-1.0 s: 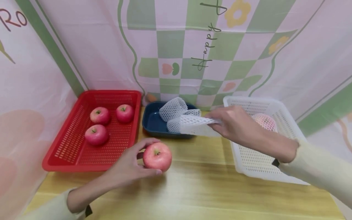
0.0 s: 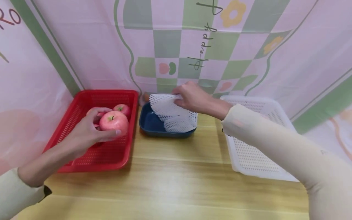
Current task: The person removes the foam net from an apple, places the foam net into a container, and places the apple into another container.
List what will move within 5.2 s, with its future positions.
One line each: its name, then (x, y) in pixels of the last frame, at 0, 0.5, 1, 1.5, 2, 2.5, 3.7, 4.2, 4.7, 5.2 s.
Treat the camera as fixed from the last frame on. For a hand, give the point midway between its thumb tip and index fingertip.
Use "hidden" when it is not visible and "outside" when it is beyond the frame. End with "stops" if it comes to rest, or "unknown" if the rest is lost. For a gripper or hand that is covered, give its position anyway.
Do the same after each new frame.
red apple: (114, 124) (113, 123) (116, 123) (118, 128) (119, 131) stops
white foam net: (166, 105) (159, 110) (158, 116) (157, 115) (154, 116) stops
left hand: (123, 121) (122, 119) (124, 119) (128, 126) (128, 129) (128, 128) (126, 123) (127, 120) (127, 118) (129, 119)
right hand: (181, 101) (175, 105) (172, 110) (168, 106) (176, 98) (204, 93) (261, 107) (267, 123) (263, 126) (262, 128)

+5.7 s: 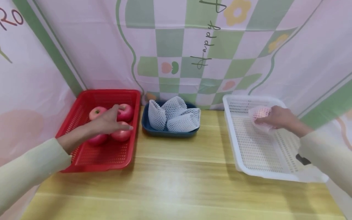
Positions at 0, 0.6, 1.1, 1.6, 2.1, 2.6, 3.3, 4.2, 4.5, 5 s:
red apple: (263, 117) (259, 114) (251, 121) (239, 130) (227, 145) (215, 160) (208, 172) (207, 175) stops
white foam net: (261, 118) (257, 114) (249, 121) (236, 130) (223, 145) (212, 160) (205, 171) (204, 175) stops
left hand: (135, 117) (141, 119) (146, 123) (152, 131) (160, 139) (170, 153) (180, 166) (192, 167) (196, 168) (201, 171)
right hand: (269, 123) (268, 115) (257, 123) (244, 133) (231, 146) (221, 161) (216, 172) (214, 176) stops

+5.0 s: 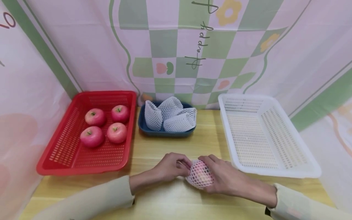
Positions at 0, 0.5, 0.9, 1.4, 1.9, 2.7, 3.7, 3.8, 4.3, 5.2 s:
red apple: (202, 174) (202, 173) (199, 172) (198, 172) (195, 171) (186, 170) (166, 160) (159, 156) (132, 140) (111, 138)
white foam net: (200, 174) (200, 174) (200, 173) (200, 174) (203, 173) (203, 150) (178, 102) (176, 101) (171, 102) (165, 105)
left hand: (198, 170) (202, 170) (205, 171) (205, 171) (205, 170) (196, 168) (177, 157) (170, 154) (141, 137) (121, 134)
right hand: (209, 174) (208, 173) (206, 171) (207, 171) (212, 170) (218, 147) (195, 101) (192, 100) (186, 99) (179, 101)

